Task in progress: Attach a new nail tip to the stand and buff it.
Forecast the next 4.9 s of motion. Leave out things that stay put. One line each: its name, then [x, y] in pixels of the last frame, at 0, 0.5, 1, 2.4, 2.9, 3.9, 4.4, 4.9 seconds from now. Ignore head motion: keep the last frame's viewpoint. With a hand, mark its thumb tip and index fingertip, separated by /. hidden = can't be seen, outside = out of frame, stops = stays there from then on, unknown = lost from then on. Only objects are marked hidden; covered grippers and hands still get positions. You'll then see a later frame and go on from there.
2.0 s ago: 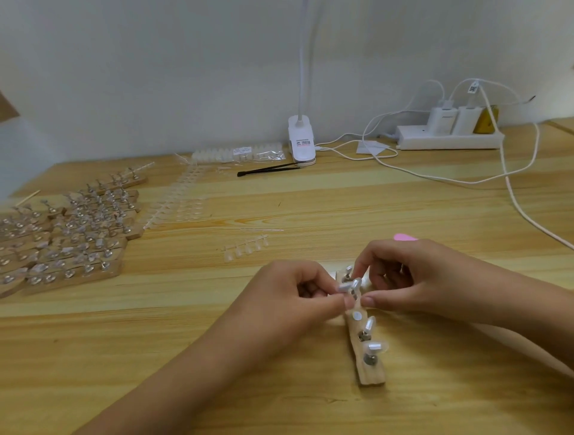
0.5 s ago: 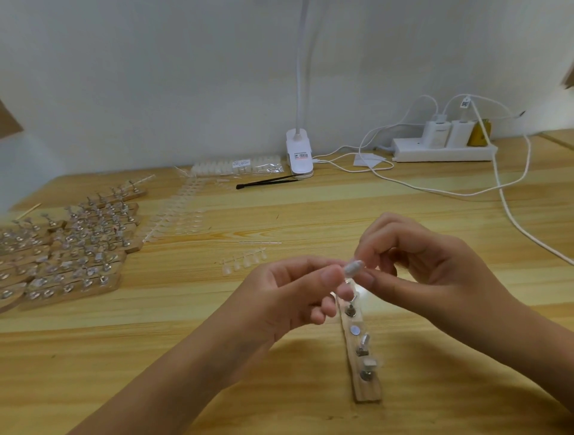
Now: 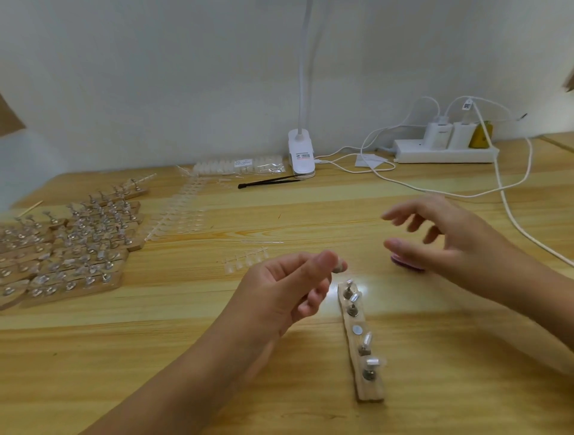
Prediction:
purple and pink nail buffer: [407, 263] [407, 263] hidden [361, 257] [362, 273] [377, 261] [368, 253] [370, 278]
metal holder with clear nail tip: [339, 266] [348, 276] [360, 278] [342, 259] [342, 264] [352, 273] stops
left hand: [345, 260]/[351, 270] [347, 267]/[354, 284] [361, 277]/[367, 288] [342, 273]/[342, 261] [343, 279]/[339, 279] [357, 283]/[354, 283] [350, 284]/[356, 279] [354, 282]/[358, 276]
right hand: [387, 249]/[377, 221] [367, 287]/[349, 258] [353, 284]/[353, 283] [366, 245]/[349, 234] [355, 263]/[354, 257] [367, 252]/[368, 246] [365, 237]/[372, 239] [358, 256]/[362, 257]

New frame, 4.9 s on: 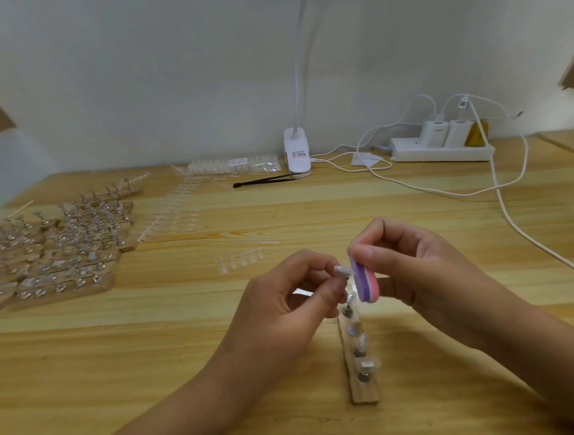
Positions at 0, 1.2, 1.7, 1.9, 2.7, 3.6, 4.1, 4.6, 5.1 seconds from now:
purple and pink nail buffer: [364, 278] [371, 282] [362, 250] [365, 243] [354, 270] [343, 274] [345, 270] [357, 262] [362, 265]
metal holder with clear nail tip: [342, 273] [345, 274] [352, 275] [346, 265] [339, 265] [334, 263] [333, 264] [335, 266] [343, 274]
left hand: [348, 282]/[353, 276] [347, 284]/[349, 285] [355, 284]/[347, 293] [348, 280]/[340, 284] [345, 279]/[337, 283] [337, 277]/[332, 276] [339, 273]/[335, 276] [331, 276]/[335, 267] [327, 277]/[338, 269]
right hand: [351, 256]/[356, 257] [356, 261]/[357, 261] [359, 234]/[363, 234] [375, 230]/[368, 225] [364, 253]/[359, 246] [358, 255]/[356, 247] [366, 251]/[359, 243] [363, 247]/[362, 246] [365, 254]/[363, 250]

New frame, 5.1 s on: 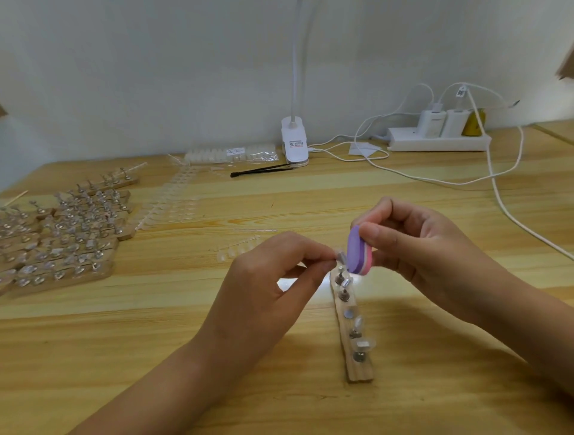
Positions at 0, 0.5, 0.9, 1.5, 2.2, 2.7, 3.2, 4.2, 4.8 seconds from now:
purple and pink nail buffer: [359, 249] [350, 277] [374, 218] [364, 233] [367, 234] [351, 255] [354, 246] [355, 251] [350, 249]
wooden nail stand base strip: [352, 326] [352, 326] [352, 326] [337, 300] stops
metal holder with clear nail tip: [340, 258] [337, 259] [327, 262] [337, 286] stops
metal holder with clear nail tip: [356, 328] [356, 328] [356, 328] [356, 328] [324, 259] [335, 258] [336, 257] [335, 256] [331, 253]
left hand: [324, 262]/[335, 254] [330, 266]/[337, 256] [333, 276]/[327, 269] [334, 294]/[327, 296] [330, 269]/[333, 273] [336, 267]/[333, 266] [337, 270]/[334, 270] [338, 268]/[337, 268] [334, 265]/[333, 268]
right hand: [361, 238]/[360, 235] [353, 251]/[352, 248] [390, 202]/[380, 203] [374, 216]/[365, 217] [363, 215]/[359, 215] [349, 237]/[348, 240] [359, 234]/[357, 234] [357, 237]/[359, 234] [354, 240]/[355, 234]

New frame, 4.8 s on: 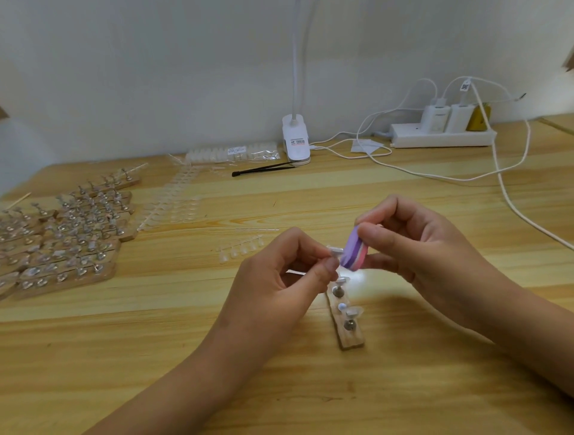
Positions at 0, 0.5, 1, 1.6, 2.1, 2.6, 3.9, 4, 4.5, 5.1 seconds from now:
purple and pink nail buffer: [354, 248] [348, 269] [362, 242] [352, 264] [358, 264] [356, 274] [367, 242] [367, 242] [365, 242] [370, 232]
wooden nail stand base strip: [343, 305] [343, 305] [343, 305] [343, 305] [343, 305] [343, 305] [343, 305] [343, 305] [352, 317] [349, 307]
metal holder with clear nail tip: [335, 252] [335, 254] [342, 258] [337, 256] [340, 259] [340, 256] [350, 306] stops
metal holder with clear nail tip: [351, 319] [351, 319] [351, 319] [351, 319] [351, 319] [351, 319] [351, 319] [351, 319] [361, 333] [315, 242]
left hand: [339, 264]/[337, 267] [342, 260]/[339, 259] [348, 265]/[338, 264] [343, 268]/[336, 266] [336, 265]/[344, 259] [331, 262]/[344, 256] [357, 318]/[331, 302] [360, 319]/[339, 304] [367, 332]/[349, 315] [342, 255]/[327, 237]
right hand: [358, 239]/[359, 233] [357, 245]/[352, 240] [380, 228]/[371, 220] [366, 242]/[358, 233] [355, 246]/[354, 242] [352, 251]/[352, 246] [370, 224]/[361, 226] [370, 223]/[361, 226] [369, 223]/[362, 226] [380, 215]/[367, 215]

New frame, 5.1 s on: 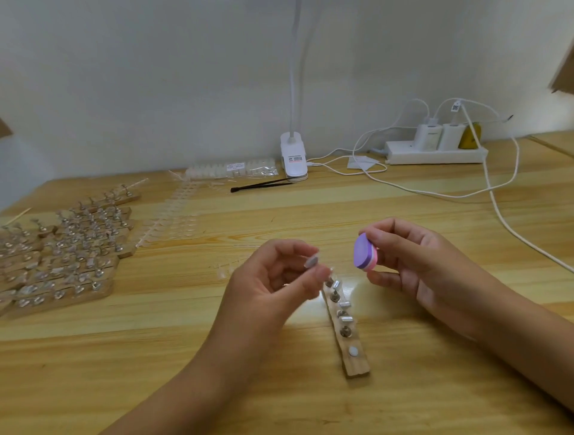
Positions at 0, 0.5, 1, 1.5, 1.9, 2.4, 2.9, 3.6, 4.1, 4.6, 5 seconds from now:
purple and pink nail buffer: [365, 252] [358, 257] [352, 266] [366, 256] [400, 268] [391, 279] [384, 289] [391, 285] [383, 280] [366, 257] [350, 255]
metal holder with clear nail tip: [311, 263] [322, 257] [334, 272] [323, 261] [328, 264] [337, 273] [340, 283] [338, 276] [331, 281] stops
left hand: [337, 276]/[323, 257] [322, 271]/[330, 257] [334, 282]/[338, 279] [321, 271]/[331, 263] [326, 277]/[330, 273] [335, 286]/[340, 280] [331, 275]/[338, 248] [343, 281]/[352, 291] [343, 292]/[343, 288] [336, 280]/[338, 285] [335, 282]/[328, 289]
right hand: [374, 236]/[362, 235] [371, 242]/[355, 240] [354, 252]/[345, 250] [372, 235]/[350, 239] [359, 263]/[348, 260] [340, 282]/[333, 267] [328, 296]/[330, 284] [339, 285]/[338, 282] [340, 297]/[329, 279] [355, 273]/[345, 234] [360, 277]/[345, 233]

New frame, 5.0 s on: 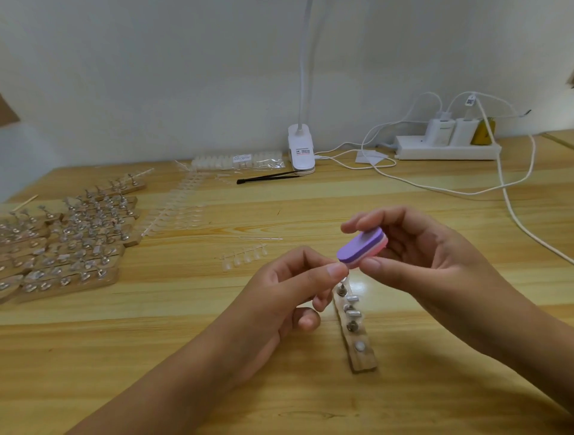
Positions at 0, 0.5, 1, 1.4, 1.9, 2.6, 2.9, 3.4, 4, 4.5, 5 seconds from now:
purple and pink nail buffer: [362, 248] [358, 265] [354, 276] [356, 264] [353, 272] [356, 268] [357, 260] [339, 281] [354, 270] [356, 277] [365, 265]
metal holder with clear nail tip: [343, 272] [339, 266] [329, 258] [345, 277] [322, 255] [348, 281] [338, 260] [336, 261] [334, 263] [332, 258] [339, 261]
left hand: [345, 275]/[338, 282] [345, 273]/[335, 278] [345, 272]/[328, 275] [356, 289]/[342, 286] [341, 265]/[325, 269] [367, 294]/[347, 290] [346, 264]/[332, 279] [345, 260]/[334, 279] [346, 265]/[336, 280] [345, 263]/[340, 274] [354, 270]/[345, 275]
right hand: [372, 271]/[357, 226] [359, 269]/[349, 244] [356, 274]/[340, 248] [358, 262]/[343, 238] [360, 267]/[339, 246] [369, 265]/[340, 246] [364, 268]/[361, 240] [348, 289]/[362, 254] [370, 266]/[355, 242] [357, 272]/[353, 254] [365, 262]/[350, 244]

